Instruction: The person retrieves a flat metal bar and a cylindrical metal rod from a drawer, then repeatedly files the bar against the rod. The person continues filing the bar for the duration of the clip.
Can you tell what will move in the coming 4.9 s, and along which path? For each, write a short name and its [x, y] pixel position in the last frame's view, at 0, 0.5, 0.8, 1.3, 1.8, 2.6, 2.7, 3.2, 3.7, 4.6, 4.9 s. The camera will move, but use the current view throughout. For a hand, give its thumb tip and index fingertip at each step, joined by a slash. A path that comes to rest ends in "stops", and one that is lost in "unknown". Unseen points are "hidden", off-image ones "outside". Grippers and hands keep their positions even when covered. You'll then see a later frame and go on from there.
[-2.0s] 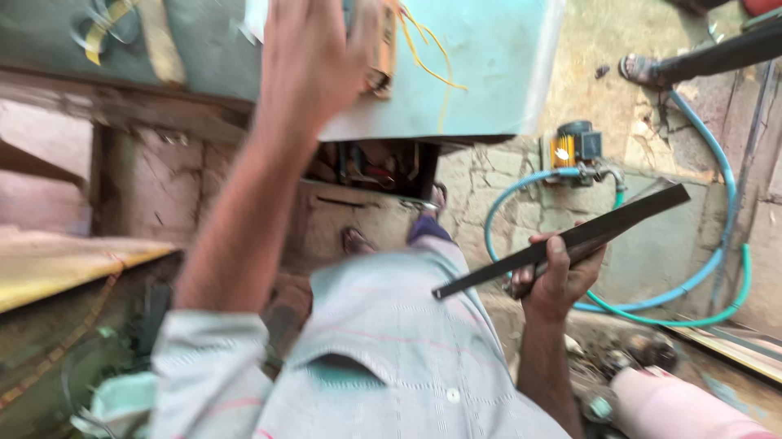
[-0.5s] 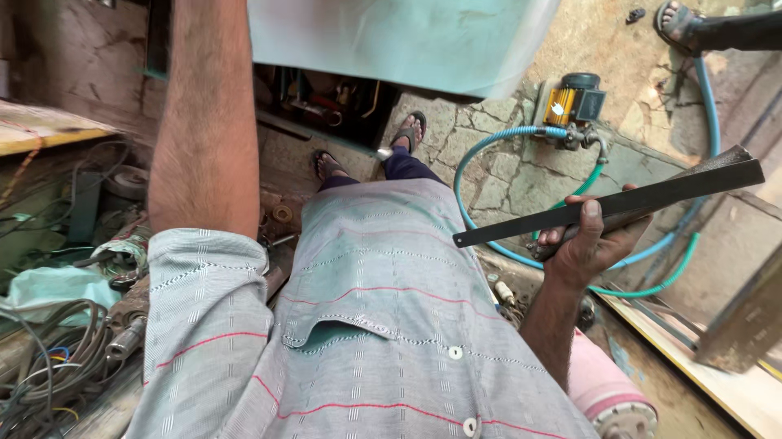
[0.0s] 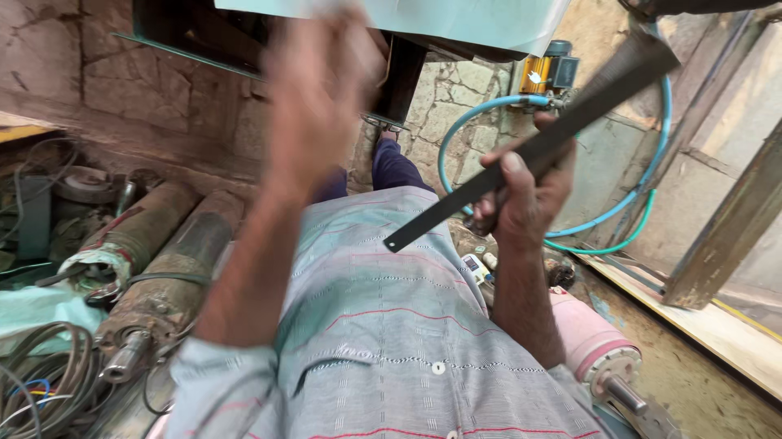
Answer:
flat dark hacksaw blade: [532, 152] [443, 70] [398, 93] [397, 85] [390, 94] [381, 86] [377, 83] [376, 83] [399, 85] [388, 93] [393, 96]
dark cylindrical metal rod: [568, 128] [471, 41] [507, 37] [500, 73] [448, 62] [508, 36] [440, 47] [437, 47] [483, 33] [486, 46] [452, 58]
left hand: [367, 20]/[362, 4] [420, 183]/[419, 175] [404, 165]/[409, 158] [381, 83]/[404, 76] [371, 92]/[408, 101] [372, 95]/[400, 116] [372, 95]/[403, 109] [370, 96]/[397, 104] [398, 120]/[417, 129] [367, 83]/[401, 101] [373, 84]/[405, 93]
right hand: [511, 154]/[542, 117] [465, 82]/[464, 47] [496, 90]/[504, 49] [489, 122]/[506, 76] [463, 94]/[466, 49] [474, 84]/[500, 29] [466, 83]/[487, 26] [448, 85]/[466, 35] [476, 95]/[516, 38] [480, 99]/[529, 38] [468, 94]/[490, 36]

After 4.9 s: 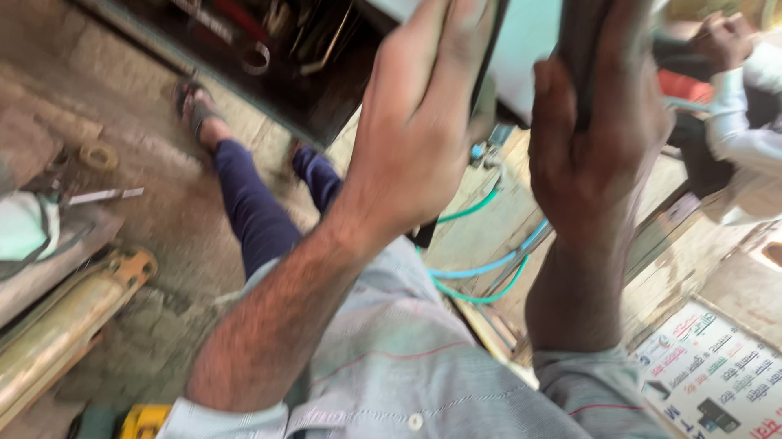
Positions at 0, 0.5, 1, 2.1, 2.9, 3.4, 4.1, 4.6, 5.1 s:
flat dark hacksaw blade: [495, 37] [465, 28] [472, 6] [580, 125] [551, 104] [540, 101] [560, 134] [505, 134] [531, 128]
dark cylindrical metal rod: [584, 37] [560, 27] [599, 33] [584, 68] [520, 76] [509, 74] [555, 87] [576, 98] [599, 120]
left hand: outside/[512, 47] [444, 58]/[456, 109] [450, 27]/[458, 84] [469, 77]/[407, 62] unknown
right hand: [568, 109]/[682, 35] [539, 101]/[635, 30] [545, 114]/[639, 52] [650, 36]/[664, 2] [630, 37]/[647, 11] [624, 32]/[650, 8] [634, 35]/[677, 5] [546, 138]/[595, 74] [555, 166]/[591, 102]

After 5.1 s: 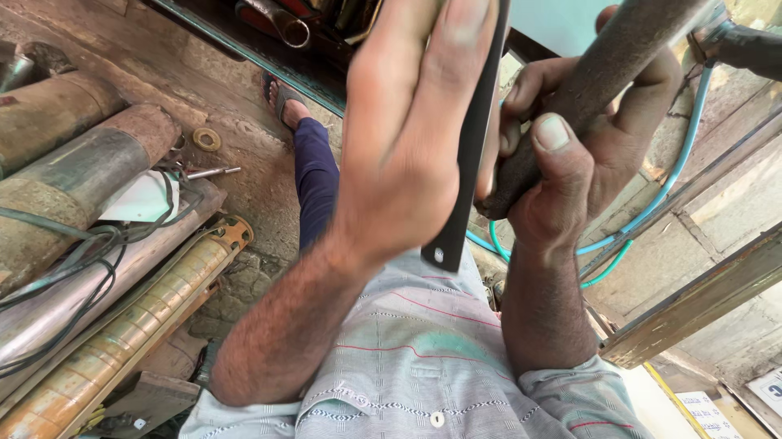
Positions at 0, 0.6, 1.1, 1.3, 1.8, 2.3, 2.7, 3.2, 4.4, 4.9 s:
flat dark hacksaw blade: [489, 73] [454, 72] [430, 75] [441, 70] [425, 74] [424, 27] outside outside [421, 31] [437, 84]
dark cylindrical metal rod: [617, 61] [626, 71] [590, 44] [695, 33] [645, 44] [761, 25] outside outside [561, 32] [560, 64]
left hand: [465, 5]/[492, 68] outside/[464, 78] outside/[449, 97] outside/[452, 78] outside/[440, 74] [394, 14]/[430, 72] [394, 25]/[434, 70] [406, 72]/[447, 84] [398, 49]/[436, 81] [421, 16]/[443, 97]
right hand: [553, 121]/[616, 40] [578, 116]/[673, 37] [585, 56]/outside [585, 61]/outside [579, 59]/outside [598, 75]/outside [580, 52]/outside [600, 67]/outside [513, 87]/[621, 9] [560, 51]/[599, 29]

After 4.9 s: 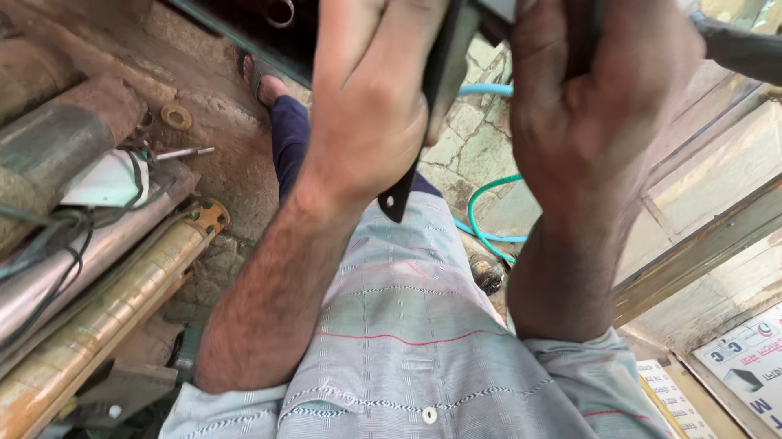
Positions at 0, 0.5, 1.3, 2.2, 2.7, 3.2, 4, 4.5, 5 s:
flat dark hacksaw blade: [445, 49] [472, 54] [442, 77] [398, 7] [463, 1] outside outside [469, 50] [470, 53]
dark cylindrical metal rod: [583, 30] [596, 46] [730, 71] [521, 4] outside [603, 13] [612, 10] [603, 46] [587, 43]
left hand: outside/[451, 65] outside/[450, 30] [436, 1]/[456, 84] outside/[407, 29] [424, 64]/[451, 97] [402, 43]/[444, 67] [426, 5]/[448, 69] outside/[486, 51] outside
right hand: [584, 15]/outside [564, 50]/[604, 8] [651, 59]/[663, 42] [506, 12]/outside [544, 63]/outside [540, 82]/outside [549, 37]/outside [558, 85]/outside [566, 31]/[586, 20]

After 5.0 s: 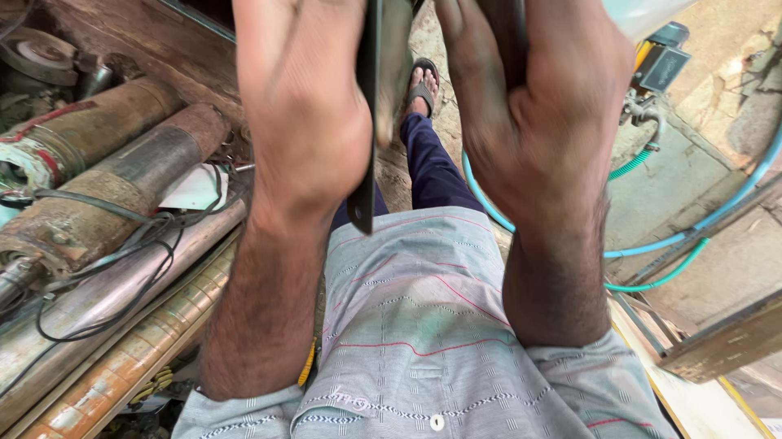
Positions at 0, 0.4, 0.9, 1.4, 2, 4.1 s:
flat dark hacksaw blade: [370, 55] [351, 39] [353, 36] [342, 38] outside outside
dark cylindrical metal rod: [503, 30] [543, 26] [621, 18] outside outside outside
left hand: outside outside/[352, 14] outside outside/[355, 25] [313, 29]/[358, 87] outside
right hand: [480, 21]/[497, 8] [510, 58]/outside outside [471, 16]/outside [451, 41]/outside outside

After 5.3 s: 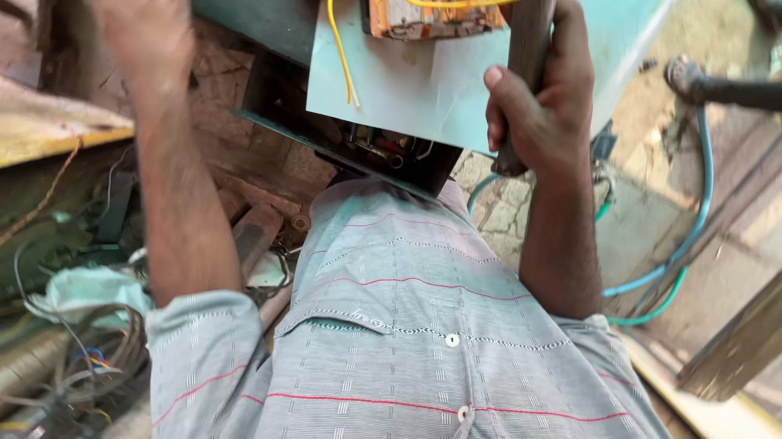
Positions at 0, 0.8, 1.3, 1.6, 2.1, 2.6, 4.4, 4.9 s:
flat dark hacksaw blade: hidden [281, 121] [345, 138] [358, 140] [398, 99] [410, 74] hidden hidden
dark cylindrical metal rod: [529, 49] [533, 83] [524, 81] [524, 90] [525, 87] [526, 92] [496, 48] [471, 65]
wooden-handled hammer: hidden [399, 158] [453, 90] [445, 91] [445, 87] [439, 59] hidden hidden
left hand: outside [382, 208]/[359, 201] [446, 142]/[415, 155] [434, 125]/[413, 145] [454, 108]/[398, 114] [451, 60]/[406, 66] unknown
right hand: [494, 66]/[521, 13] [505, 50]/[519, 48] [484, 34]/[494, 51] [489, 40]/[504, 42] [493, 44]/[498, 45] [490, 41]/[499, 38] [458, 55]/[495, 22] [447, 32]/[460, 25]

